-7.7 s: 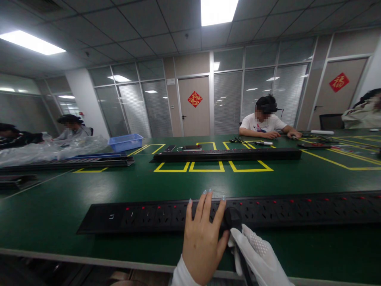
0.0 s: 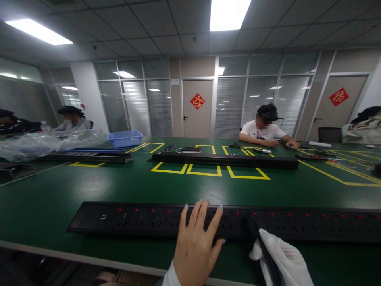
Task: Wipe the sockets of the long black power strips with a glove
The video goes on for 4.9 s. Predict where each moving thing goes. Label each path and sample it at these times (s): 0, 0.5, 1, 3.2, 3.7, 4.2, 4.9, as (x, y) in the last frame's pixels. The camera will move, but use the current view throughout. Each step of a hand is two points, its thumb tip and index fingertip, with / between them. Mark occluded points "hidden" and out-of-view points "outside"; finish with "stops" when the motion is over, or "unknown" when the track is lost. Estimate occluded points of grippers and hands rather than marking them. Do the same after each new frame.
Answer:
black power plug with cable: (254, 229) hidden hidden hidden hidden (244, 223) (247, 223)
long black power strip with red lights: (229, 222) (229, 221) (230, 221) (229, 221) (229, 223) (233, 220) (240, 219)
left hand: (225, 234)/(223, 206) (225, 234)/(223, 206) (224, 233)/(222, 206) (224, 232)/(223, 207) (221, 228)/(220, 209) (222, 228)/(222, 203) (226, 227)/(215, 199)

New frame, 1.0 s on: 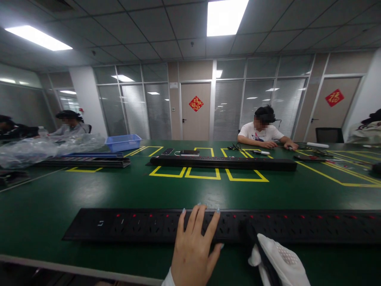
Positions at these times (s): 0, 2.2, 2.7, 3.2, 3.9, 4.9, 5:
long black power strip with red lights: (227, 226) (226, 226) (227, 228) (230, 225) (237, 224) (230, 224) (229, 224)
left hand: (222, 238)/(219, 211) (222, 238)/(220, 212) (218, 233)/(218, 213) (219, 233)/(219, 208) (223, 232)/(212, 203) (231, 233)/(236, 207) (235, 235)/(237, 207)

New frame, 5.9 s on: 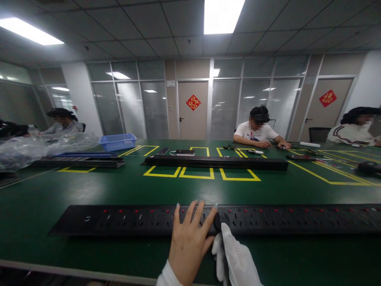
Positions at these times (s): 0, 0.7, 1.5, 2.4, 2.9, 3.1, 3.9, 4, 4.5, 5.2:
black power plug with cable: (223, 227) (214, 225) (216, 226) stops

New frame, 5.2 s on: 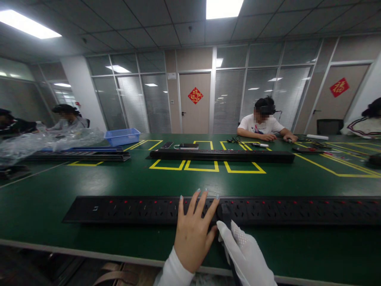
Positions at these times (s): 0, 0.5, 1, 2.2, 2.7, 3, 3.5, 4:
black power plug with cable: (224, 214) (225, 214) (225, 214) (224, 216) (229, 218) (244, 214) (238, 216) (237, 215)
right hand: (221, 225)/(216, 228) (226, 228)/(218, 221) (227, 229)/(217, 222) (220, 223)/(220, 223) (228, 227)/(227, 238) (251, 213)/(249, 236) (237, 215)/(241, 239) (236, 216)/(239, 247)

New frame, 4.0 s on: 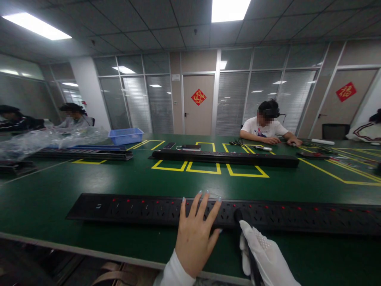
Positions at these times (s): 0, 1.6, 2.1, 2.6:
black power plug with cable: (240, 219) (227, 221) stops
long black power strip with red lights: (224, 214) (212, 214) stops
right hand: (239, 220)/(241, 253) (221, 226)/(217, 238) (220, 223)/(216, 236) (221, 222)/(219, 245)

